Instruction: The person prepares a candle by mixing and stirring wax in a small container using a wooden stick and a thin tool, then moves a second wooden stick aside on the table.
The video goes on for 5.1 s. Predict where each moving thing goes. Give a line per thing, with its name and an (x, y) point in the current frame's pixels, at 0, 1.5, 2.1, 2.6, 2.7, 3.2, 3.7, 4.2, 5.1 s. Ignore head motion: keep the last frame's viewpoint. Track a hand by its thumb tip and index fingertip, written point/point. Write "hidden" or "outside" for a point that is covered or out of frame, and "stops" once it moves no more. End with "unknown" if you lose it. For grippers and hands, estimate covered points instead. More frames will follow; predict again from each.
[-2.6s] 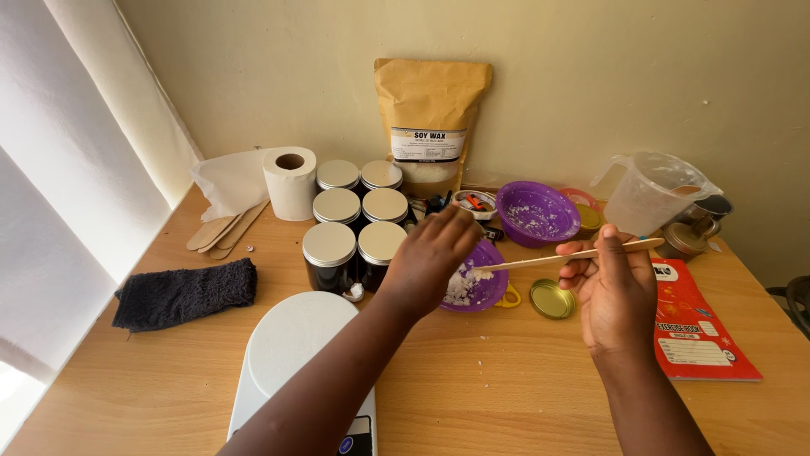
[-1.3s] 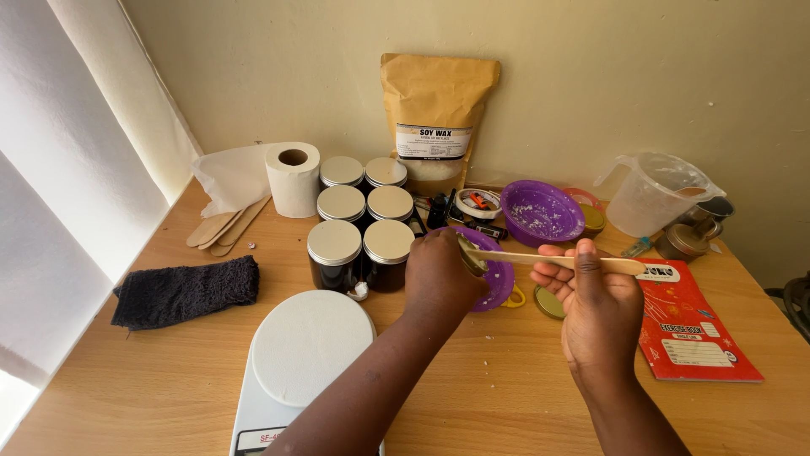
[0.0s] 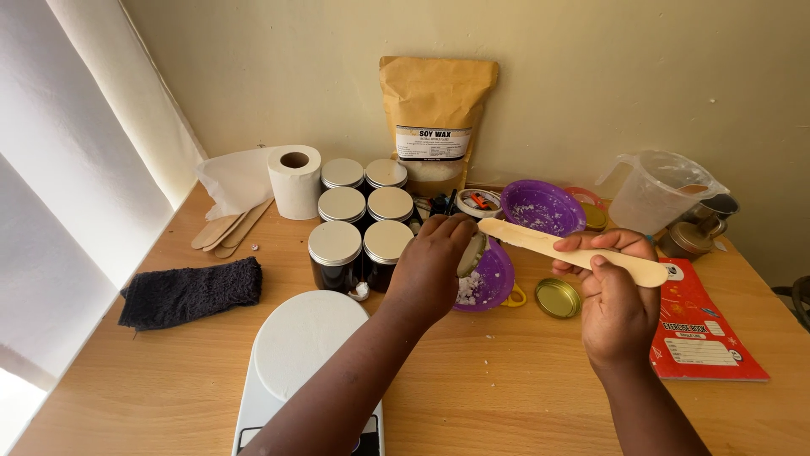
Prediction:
wide wooden stick: (573, 252) (582, 250) (537, 313) (545, 314) (543, 314) (539, 308) (525, 311) (511, 311) (525, 313)
small glass jar of white wax: (470, 255) (451, 256) (454, 362) (450, 352) (451, 352) (450, 352) (447, 354) (445, 359) (445, 363)
left hand: (437, 266)/(474, 226) (468, 285)/(436, 238) (468, 394)/(443, 345) (461, 383)/(440, 337) (461, 383)/(439, 338) (459, 384)/(439, 340) (454, 390)/(443, 340) (431, 383)/(436, 320) (449, 396)/(444, 338)
right hand: (596, 263)/(597, 249) (614, 235)/(590, 248) (580, 278)/(555, 283) (576, 295)/(564, 298) (575, 295)/(564, 298) (577, 284)/(565, 288) (567, 282)/(552, 286) (553, 278)/(536, 286) (560, 286)/(547, 290)

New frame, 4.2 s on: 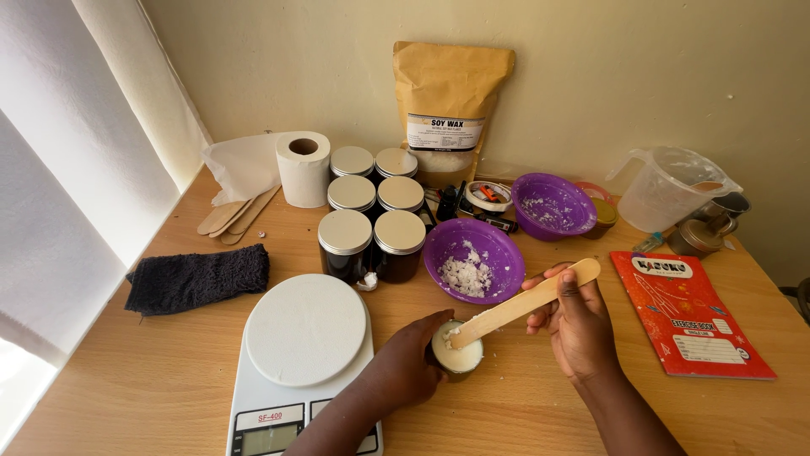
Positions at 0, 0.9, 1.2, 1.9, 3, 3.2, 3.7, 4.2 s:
wide wooden stick: (525, 303) (542, 305) (539, 302) (520, 303) (541, 299) (538, 300) (525, 300) (539, 296)
left hand: (442, 374)/(448, 311) (462, 387)/(456, 329) (457, 389)/(462, 333) (444, 392)/(448, 316) (457, 385)/(444, 324) (453, 384)/(446, 318) (438, 374)/(438, 304) (463, 387)/(439, 313)

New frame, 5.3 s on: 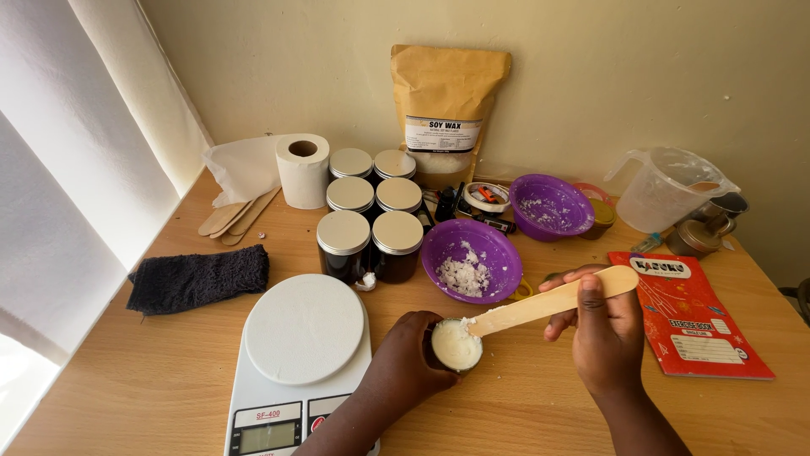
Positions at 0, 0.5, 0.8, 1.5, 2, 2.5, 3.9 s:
wide wooden stick: (553, 301) (550, 303) (545, 306) (520, 301) (550, 298) (545, 300) (540, 303)
left hand: (459, 382)/(442, 327) (458, 382)/(443, 327) (458, 384)/(452, 331) (443, 374)/(439, 305) (465, 385)/(446, 318) (461, 381)/(448, 327) (453, 390)/(459, 332)
right hand: (590, 280)/(572, 281) (589, 279)/(570, 283) (578, 280)/(566, 286) (558, 269)/(541, 276) (588, 272)/(568, 280) (579, 277)/(566, 282) (573, 278)/(557, 285)

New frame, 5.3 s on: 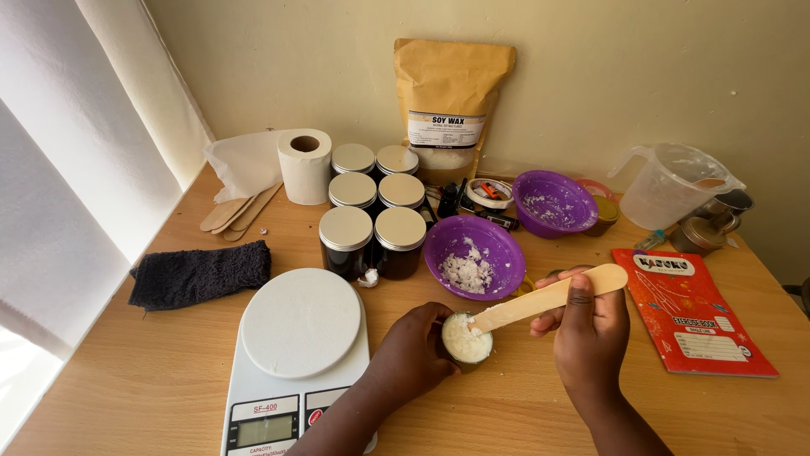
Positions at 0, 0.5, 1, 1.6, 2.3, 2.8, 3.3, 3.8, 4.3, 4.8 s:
wide wooden stick: (549, 299) (543, 293) (536, 294) (548, 301) (526, 302) (566, 304) (559, 319) (560, 330) (544, 308) (555, 307)
left hand: (460, 375)/(452, 322) (444, 370)/(457, 322) (445, 369)/(450, 298) (462, 385)/(455, 330) (443, 381)/(449, 296) (467, 391)/(449, 331) (470, 395)/(452, 325) (472, 390)/(449, 328) (471, 391)/(450, 330) (467, 386)/(451, 328)
right hand: (581, 276)/(566, 282) (580, 264)/(563, 271) (572, 264)/(550, 275) (582, 275)/(564, 282) (565, 266)/(547, 275) (603, 285)/(581, 285) (583, 308)/(563, 305) (578, 323)/(558, 320) (573, 301)/(552, 297) (586, 291)/(570, 290)

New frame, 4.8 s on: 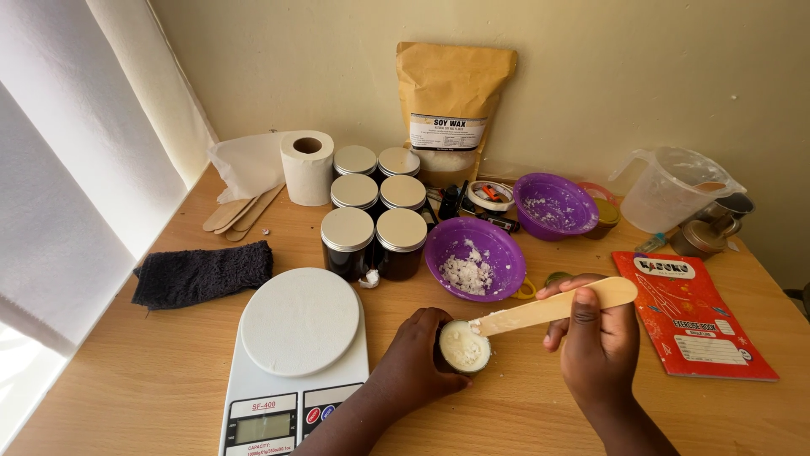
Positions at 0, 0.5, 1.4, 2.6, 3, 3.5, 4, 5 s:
wide wooden stick: (556, 308) (554, 304) (523, 306) (547, 305) (532, 301) (545, 294) (559, 231) (571, 248)
small glass jar of white wax: (463, 348) (463, 347) (472, 365) (460, 345) (464, 353) (475, 350) (475, 235) (477, 228)
left hand: (468, 386)/(452, 328) (467, 387)/(452, 329) (448, 390)/(460, 300) (466, 382)/(448, 329) (455, 392)/(467, 330) (466, 371)/(479, 322) (456, 258)/(480, 212) (455, 225)/(490, 210)
right hand: (587, 292)/(571, 291) (587, 283)/(571, 290) (559, 266)/(540, 277) (580, 284)/(568, 289) (567, 271)/(550, 277) (589, 259)/(563, 267) (578, 219)/(570, 224) (567, 242)/(558, 243)

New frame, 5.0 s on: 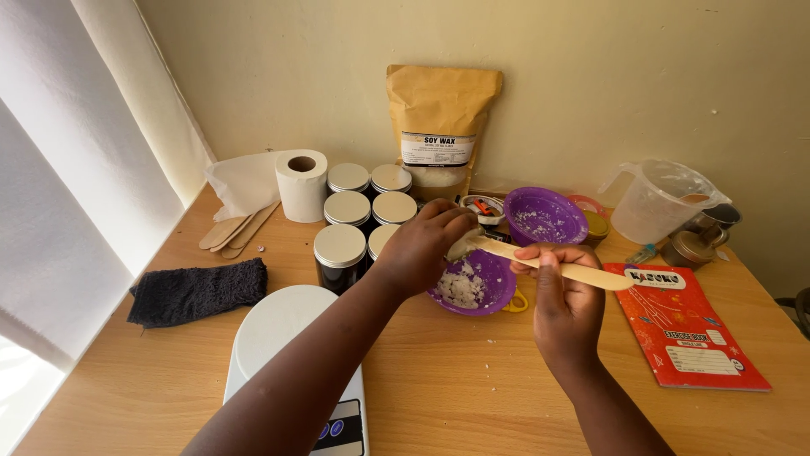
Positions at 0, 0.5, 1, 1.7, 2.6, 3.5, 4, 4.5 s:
wide wooden stick: (552, 262) (525, 270) (562, 254) (520, 271) (605, 258) (537, 335) (526, 323) (509, 337)
small glass jar of white wax: (463, 243) (465, 246) (471, 248) (478, 251) (451, 320) (455, 376) stops
left hand: (442, 240)/(476, 225) (443, 248)/(480, 229) (455, 257)/(501, 241) (445, 258)/(489, 237) (466, 350)/(431, 303) (464, 409)/(447, 354) (463, 410)/(453, 355) (461, 415)/(449, 354)
right hand: (548, 256)/(540, 258) (521, 266)/(519, 269) (558, 244)/(547, 249) (508, 272)/(510, 270) (625, 233)/(597, 246) (551, 324)/(542, 321) (549, 299)/(541, 301) (538, 305)/(527, 311)

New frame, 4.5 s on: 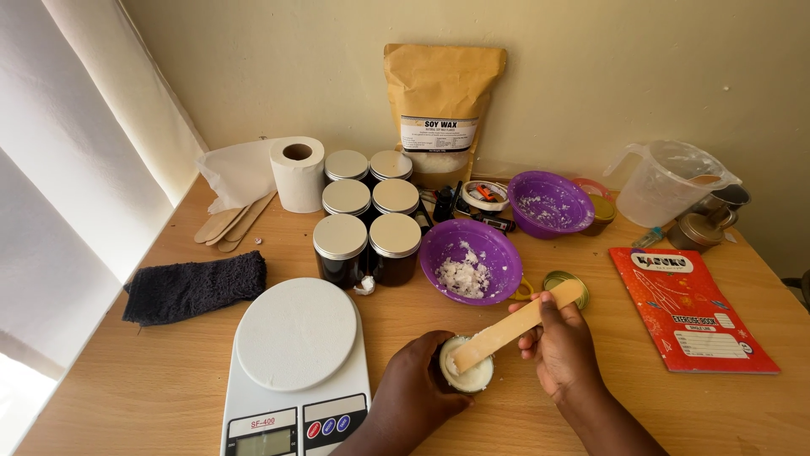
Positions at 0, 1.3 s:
wide wooden stick: (518, 326) (555, 316)
left hand: (471, 406)/(458, 344) (471, 386)/(452, 330)
right hand: (547, 292)/(536, 299) (596, 303)/(569, 290)

